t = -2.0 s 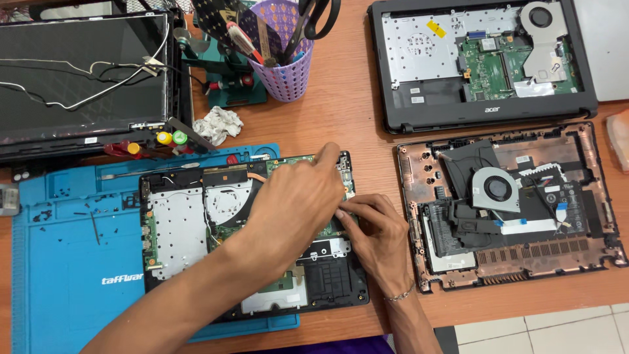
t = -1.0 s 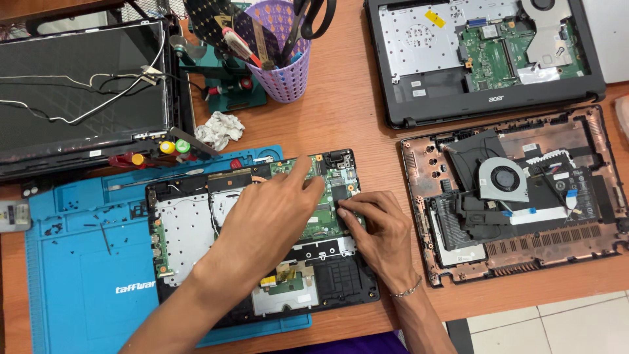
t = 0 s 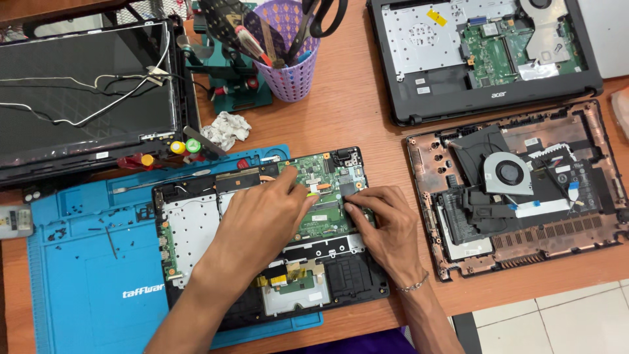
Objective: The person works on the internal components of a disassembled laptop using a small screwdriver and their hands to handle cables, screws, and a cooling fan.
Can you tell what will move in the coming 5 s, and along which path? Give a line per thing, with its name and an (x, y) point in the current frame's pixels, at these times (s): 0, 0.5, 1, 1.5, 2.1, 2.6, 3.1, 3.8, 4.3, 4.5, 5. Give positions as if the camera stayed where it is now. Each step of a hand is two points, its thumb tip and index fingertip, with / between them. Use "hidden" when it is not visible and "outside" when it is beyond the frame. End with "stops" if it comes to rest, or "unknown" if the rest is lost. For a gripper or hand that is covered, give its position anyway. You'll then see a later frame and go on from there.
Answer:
small lime-green screwdriver: (313, 196) (297, 200) (280, 205) (261, 210) (93, 310) (87, 314) (78, 322) (181, 274) (235, 249) (262, 236) (300, 204)
left hand: (314, 203)/(292, 204) (317, 210)/(332, 184) (307, 195)/(313, 189) (258, 218)/(249, 206) (88, 319)/(83, 315) (86, 320)/(85, 316) (73, 330)/(74, 329) (168, 288)/(161, 283) (229, 261)/(224, 250) (258, 252)/(247, 248) (296, 211)/(287, 211)
right hand: (349, 208)/(350, 195) (353, 208)/(355, 196) (353, 208)/(352, 197) (336, 211)/(334, 197) (152, 278)/(141, 269) (130, 289)/(116, 282) (141, 284)/(124, 277) (231, 257)/(220, 243) (282, 240)/(273, 226) (299, 232)/(292, 220) (334, 207)/(344, 162)

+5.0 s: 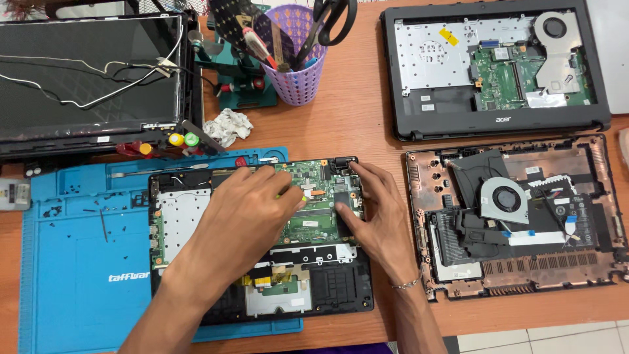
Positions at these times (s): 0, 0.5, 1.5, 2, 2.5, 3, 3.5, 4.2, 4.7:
left hand: (299, 207)/(290, 205) (311, 199)/(304, 197) (317, 208)/(319, 201) (317, 204)/(318, 195) (320, 202)/(322, 193) (309, 203)/(309, 194) (328, 197)/(328, 190) (330, 203)/(329, 197) (330, 198)/(330, 188)
right hand: (338, 206)/(352, 162) (348, 195)/(365, 159) stops

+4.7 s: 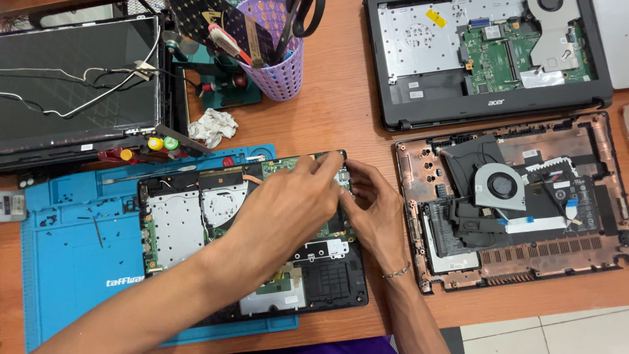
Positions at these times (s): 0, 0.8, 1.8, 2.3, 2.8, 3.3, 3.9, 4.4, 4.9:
left hand: (310, 198)/(309, 188) (313, 203)/(309, 194) (298, 204)/(295, 196) (295, 204)/(290, 198) (309, 202)/(309, 188) (302, 200)/(299, 189) (306, 207)/(310, 191) (233, 206)/(222, 203) (240, 207)/(238, 204)

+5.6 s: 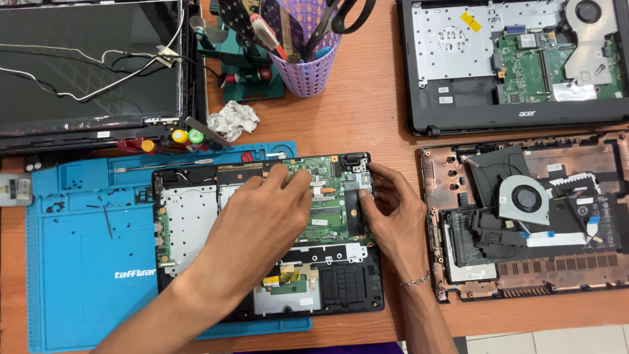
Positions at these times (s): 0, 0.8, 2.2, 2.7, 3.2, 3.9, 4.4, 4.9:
small lime-green screwdriver: hidden hidden hidden (190, 219) (153, 266) (156, 259) (163, 252) (163, 252)
left hand: (284, 212)/(285, 200) (286, 177)/(294, 167) (324, 204)/(323, 199) (179, 223)/(172, 219) (148, 276)/(142, 276) (152, 270)/(140, 270) (150, 278)/(147, 273) (157, 274)/(149, 267)
right hand: (360, 192)/(371, 165) (364, 192)/(374, 162) (366, 192)/(378, 160) (367, 193)/(378, 162) (356, 194)/(376, 160) (351, 197)/(376, 157) (362, 209)/(378, 176) (365, 218)/(380, 190)

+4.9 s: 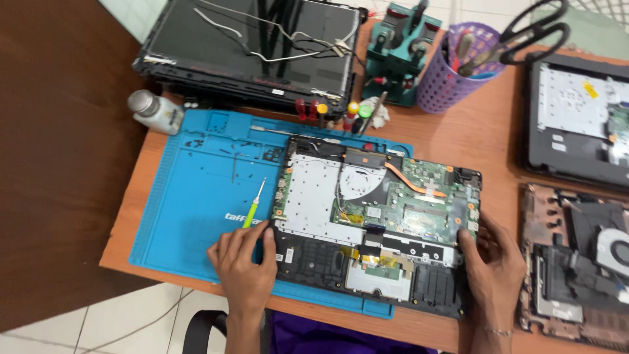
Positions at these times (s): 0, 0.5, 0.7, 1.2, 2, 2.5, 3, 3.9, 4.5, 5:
silver and black laptop cooling fan: (617, 255) (617, 255) (617, 255) (617, 255) (617, 255) (617, 255) (617, 255) (623, 254) (535, 247) (434, 242)
left hand: (269, 231)/(264, 223) (284, 225)/(275, 229) (284, 225)/(276, 231) (287, 227)/(277, 228) (295, 239)/(284, 226) (396, 247)/(399, 233) (543, 259)/(543, 249) outside (562, 251)/(568, 227) (439, 246)/(435, 236)
right hand: (463, 234)/(480, 212) (473, 229)/(487, 209) (474, 231)/(488, 211) (477, 233)/(492, 213) (485, 238)/(499, 218) (512, 260)/(526, 237) outside outside (589, 260)/(586, 243) (476, 242)/(468, 225)

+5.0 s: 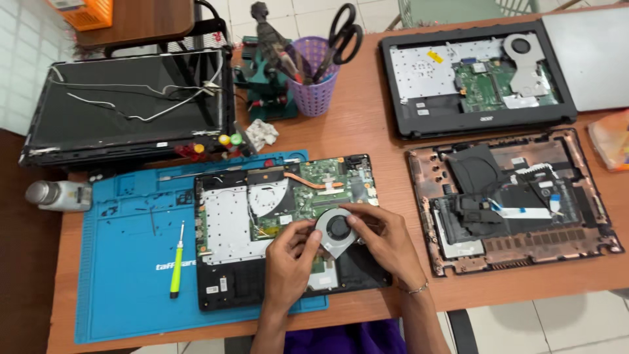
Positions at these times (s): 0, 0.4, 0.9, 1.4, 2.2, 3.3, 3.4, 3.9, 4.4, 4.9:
silver and black laptop cooling fan: (335, 231) (306, 245) (293, 257) (286, 271) (298, 263) (304, 220) (301, 215) (296, 194) stops
left hand: (319, 235)/(319, 227) (279, 249)/(281, 244) (268, 252)/(267, 242) (256, 260)/(257, 256) (260, 262)/(262, 254) (256, 243)/(266, 234) (252, 240)/(263, 230) (256, 207)/(264, 195) (262, 192)/(268, 181) (261, 194)/(267, 183)
right hand: (349, 222)/(343, 209) (316, 249)/(314, 232) (309, 264)/(308, 257) (300, 268)/(300, 263) (307, 266)/(306, 256) (305, 225)/(304, 200) (303, 217)/(300, 194) (300, 193)/(297, 175) (300, 198)/(294, 170) (298, 202)/(294, 174)

